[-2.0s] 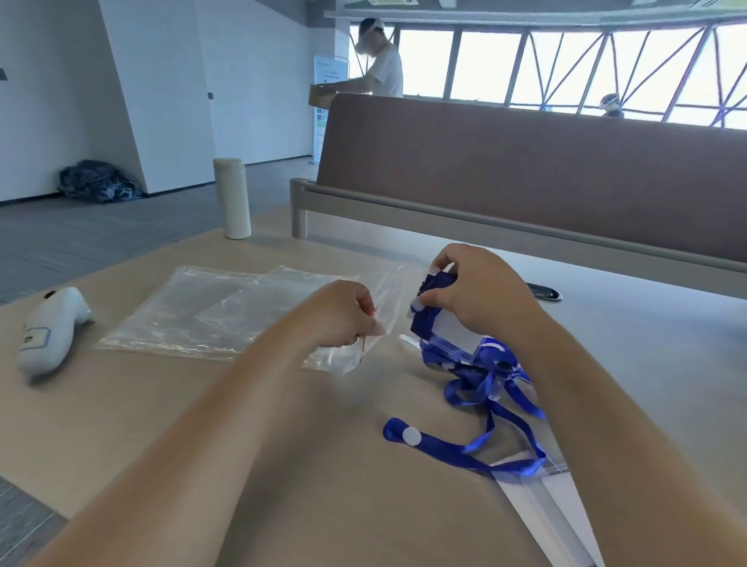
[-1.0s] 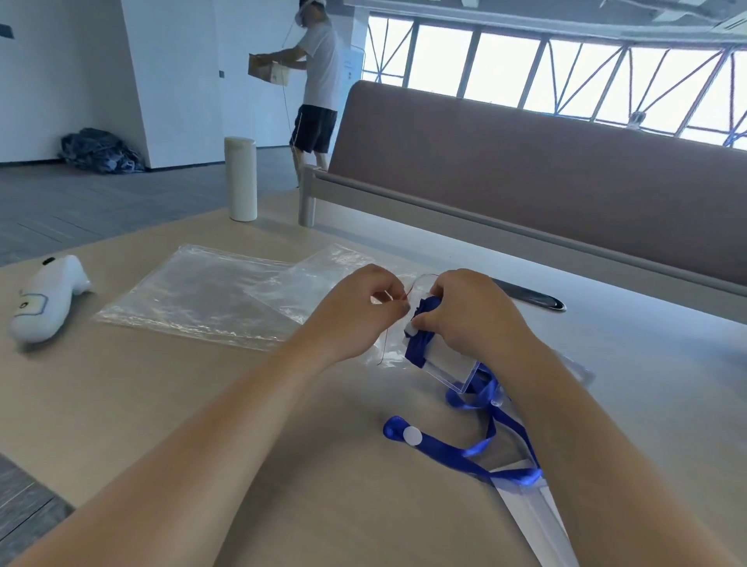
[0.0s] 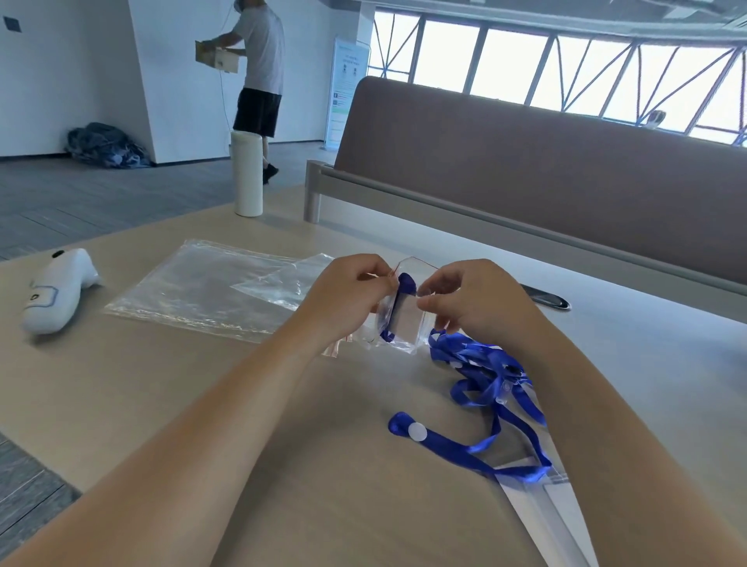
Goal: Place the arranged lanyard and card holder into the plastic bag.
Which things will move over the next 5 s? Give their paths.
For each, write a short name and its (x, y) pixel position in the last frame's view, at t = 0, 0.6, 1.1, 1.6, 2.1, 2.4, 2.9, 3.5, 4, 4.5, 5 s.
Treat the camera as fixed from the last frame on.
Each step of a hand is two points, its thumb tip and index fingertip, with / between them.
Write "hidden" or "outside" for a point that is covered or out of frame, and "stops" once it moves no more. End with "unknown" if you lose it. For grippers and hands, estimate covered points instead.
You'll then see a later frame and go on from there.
clear card holder with blue lanyard: (403, 313) (394, 303) (383, 310) (366, 328) (368, 332) (366, 340) (349, 342) (356, 338) (357, 349) (366, 351) (368, 366)
clear zip plastic bag: (306, 289) (312, 291) (370, 308) (345, 307) (362, 313) (348, 319) (333, 325) (337, 319) (358, 331) (375, 335) (366, 343)
left hand: (390, 281)/(397, 287) (390, 268)/(392, 282) (369, 285)/(372, 288) (286, 289)/(301, 295) (315, 302)/(310, 306) (335, 296)/(333, 300) (331, 298)/(330, 306) (313, 294)/(321, 305) (357, 311)/(355, 292) (337, 306)/(333, 310) (291, 308)/(294, 314)
right hand: (420, 298)/(419, 296) (412, 292)/(413, 287) (437, 283)/(419, 281) (405, 332)/(411, 310) (447, 293)/(449, 291) (363, 312)/(366, 303) (345, 304)/(342, 309) (364, 302)/(365, 311) (403, 316)/(393, 320) (435, 318)/(427, 326) (462, 320)/(455, 331)

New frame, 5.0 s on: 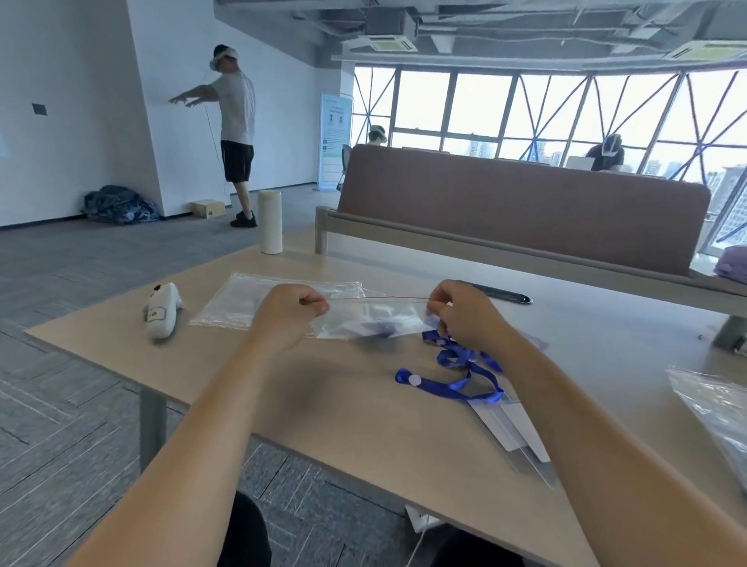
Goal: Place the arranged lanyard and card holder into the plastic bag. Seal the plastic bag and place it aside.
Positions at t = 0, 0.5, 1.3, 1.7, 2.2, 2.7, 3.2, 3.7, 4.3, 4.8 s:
clear card holder with blue lanyard: (378, 329) (377, 304) (522, 315) outside outside outside outside outside stops
clear zip plastic bag: (376, 317) (376, 278) (542, 249) outside outside outside outside outside stops
left hand: (327, 303)/(328, 307) (325, 242)/(333, 244) (473, 144)/(481, 149) (713, 182)/(721, 192) outside (724, 333)/(731, 340) (717, 364)/(687, 335) (697, 339)/(699, 349) (498, 301)/(502, 310) (482, 329)/(485, 339)
right hand: (434, 301)/(431, 309) (438, 238)/(434, 244) (660, 153)/(651, 159) outside outside outside outside outside (518, 340)/(519, 335) (491, 368)/(506, 366)

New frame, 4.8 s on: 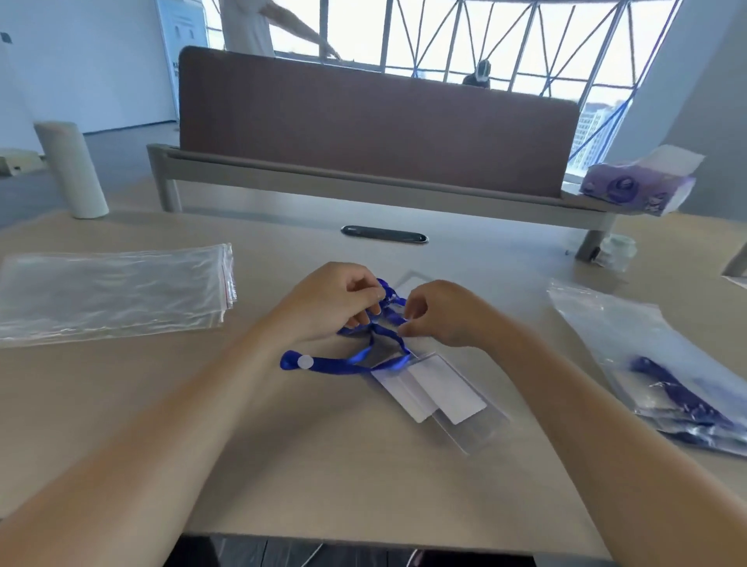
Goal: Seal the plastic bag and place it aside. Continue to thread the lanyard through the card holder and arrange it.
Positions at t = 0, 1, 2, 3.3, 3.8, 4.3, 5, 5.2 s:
clear card holder with blue lanyard: (444, 387) (419, 305) (289, 235) (275, 201) (337, 290) (332, 290) (318, 255) (313, 253)
left hand: (377, 287)/(383, 298) (407, 279)/(390, 277) (275, 236)/(274, 240) (260, 202)/(252, 200) (331, 258)/(329, 257) (321, 250)/(327, 259) (302, 232)/(308, 247) (292, 231)/(301, 243)
right hand: (393, 328)/(409, 321) (428, 275)/(417, 270) (328, 316)/(338, 319) (331, 269)/(336, 283) (364, 247)/(363, 249) (362, 237)/(365, 239) (335, 204)/(333, 204) (332, 219)/(337, 241)

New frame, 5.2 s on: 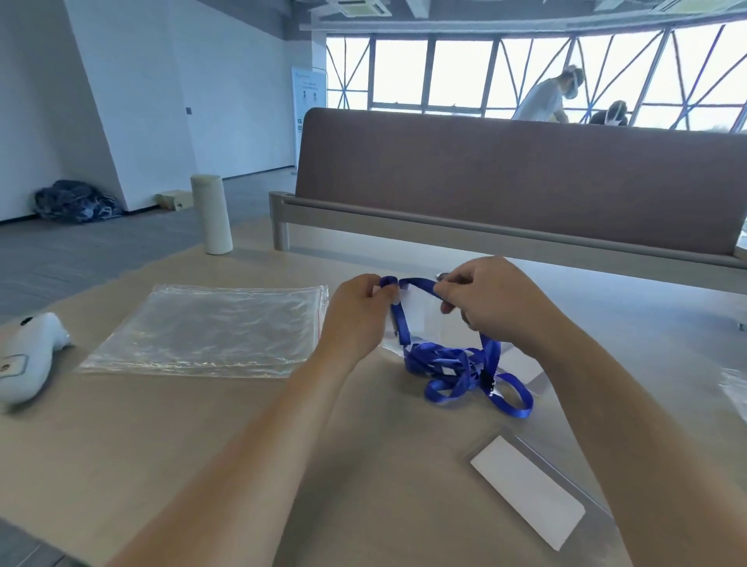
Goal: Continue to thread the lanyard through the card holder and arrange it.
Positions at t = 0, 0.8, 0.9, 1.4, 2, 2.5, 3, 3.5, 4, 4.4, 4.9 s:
clear card holder with blue lanyard: (413, 316) (389, 267) (394, 266) (446, 371) (428, 342) (431, 342) (432, 352) (370, 357) (348, 341) (371, 343) (376, 342)
left hand: (391, 286)/(399, 299) (369, 262)/(377, 261) (374, 259)/(387, 256) (439, 326)/(445, 333) (412, 308)/(414, 325) (414, 294)/(421, 312) (425, 304)/(406, 317) (353, 305)/(342, 324) (308, 296)/(299, 303) (299, 329)/(302, 344) (333, 349)/(307, 348)
right hand: (436, 278)/(439, 302) (418, 321)/(422, 349) (425, 328)/(439, 353) (465, 325)/(458, 322) (449, 300)/(428, 298) (421, 299)/(429, 299) (416, 316)/(427, 311) (357, 322)/(367, 318) (334, 308)/(342, 304) (357, 309)/(367, 307) (362, 318)/(368, 310)

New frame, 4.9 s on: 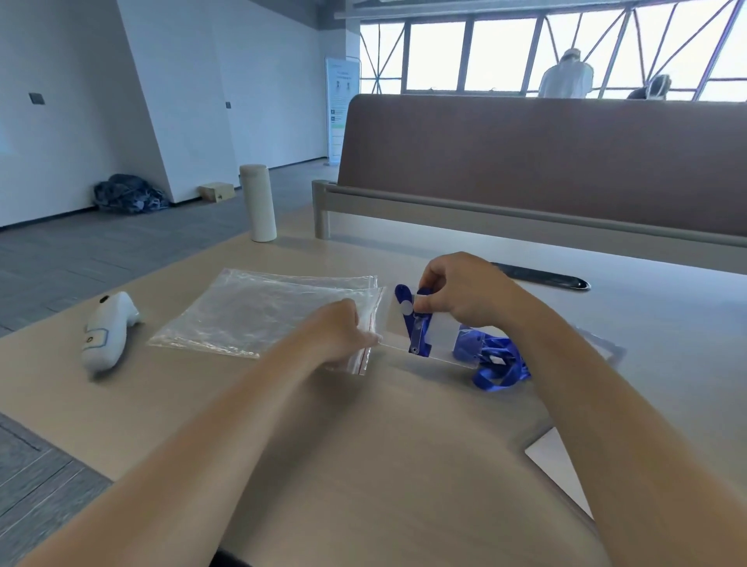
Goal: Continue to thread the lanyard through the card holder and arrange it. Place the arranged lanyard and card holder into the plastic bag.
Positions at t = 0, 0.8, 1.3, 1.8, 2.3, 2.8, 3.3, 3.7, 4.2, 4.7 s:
clear card holder with blue lanyard: (425, 327) (440, 307) (435, 312) (428, 326) (422, 329) (423, 328) (411, 332) (399, 328) (383, 312) (378, 305)
clear zip plastic bag: (280, 316) (295, 318) (299, 320) (310, 321) (315, 317) (317, 320) (324, 317) (324, 317) (322, 314) (357, 311)
left hand: (379, 334)/(354, 333) (386, 338)/(379, 320) (395, 326)/(375, 340) (380, 308)/(383, 329) (384, 298)/(391, 314) (383, 302)/(388, 321) (388, 288)/(400, 299) (383, 293)/(395, 303) (367, 289)/(381, 299) (368, 263)/(384, 275)
right hand: (411, 303)/(417, 295) (431, 278)/(438, 273) (424, 285)/(429, 276) (416, 298)/(421, 291) (411, 296)/(419, 292) (413, 295)/(425, 296) (402, 300)/(415, 289) (392, 302)/(403, 297) (403, 299)/(396, 288) (385, 285)/(395, 279)

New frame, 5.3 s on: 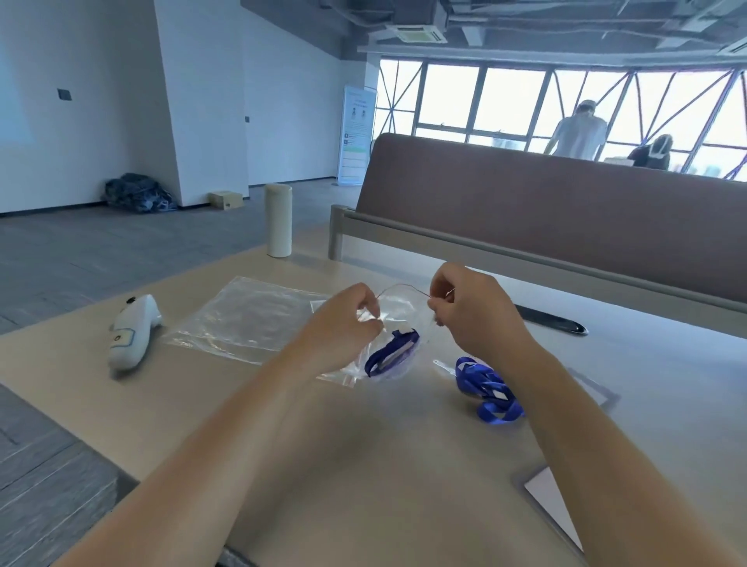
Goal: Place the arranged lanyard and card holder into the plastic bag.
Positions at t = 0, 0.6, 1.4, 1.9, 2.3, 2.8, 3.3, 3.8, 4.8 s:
clear card holder with blue lanyard: (392, 353) (376, 337) (380, 369) (381, 380) (379, 389) (376, 387) (381, 397) (384, 403) (393, 376)
clear zip plastic bag: (379, 333) (397, 312) (398, 345) (390, 363) (387, 378) (394, 367) (406, 381) (427, 383) (427, 317)
left hand: (380, 320)/(378, 317) (353, 262)/(358, 276) (371, 302)/(370, 311) (361, 312)/(362, 321) (362, 324)/(361, 332) (335, 319)/(337, 330) (384, 338)/(369, 337) (370, 336)/(369, 337) (343, 235)/(355, 244)
right hand: (434, 296)/(434, 297) (456, 270)/(459, 274) (433, 312)/(435, 312) (400, 323)/(399, 325) (373, 327)/(373, 330) (435, 331)/(441, 342) (439, 346)/(442, 349) (506, 356)/(504, 363) (548, 252)/(532, 264)

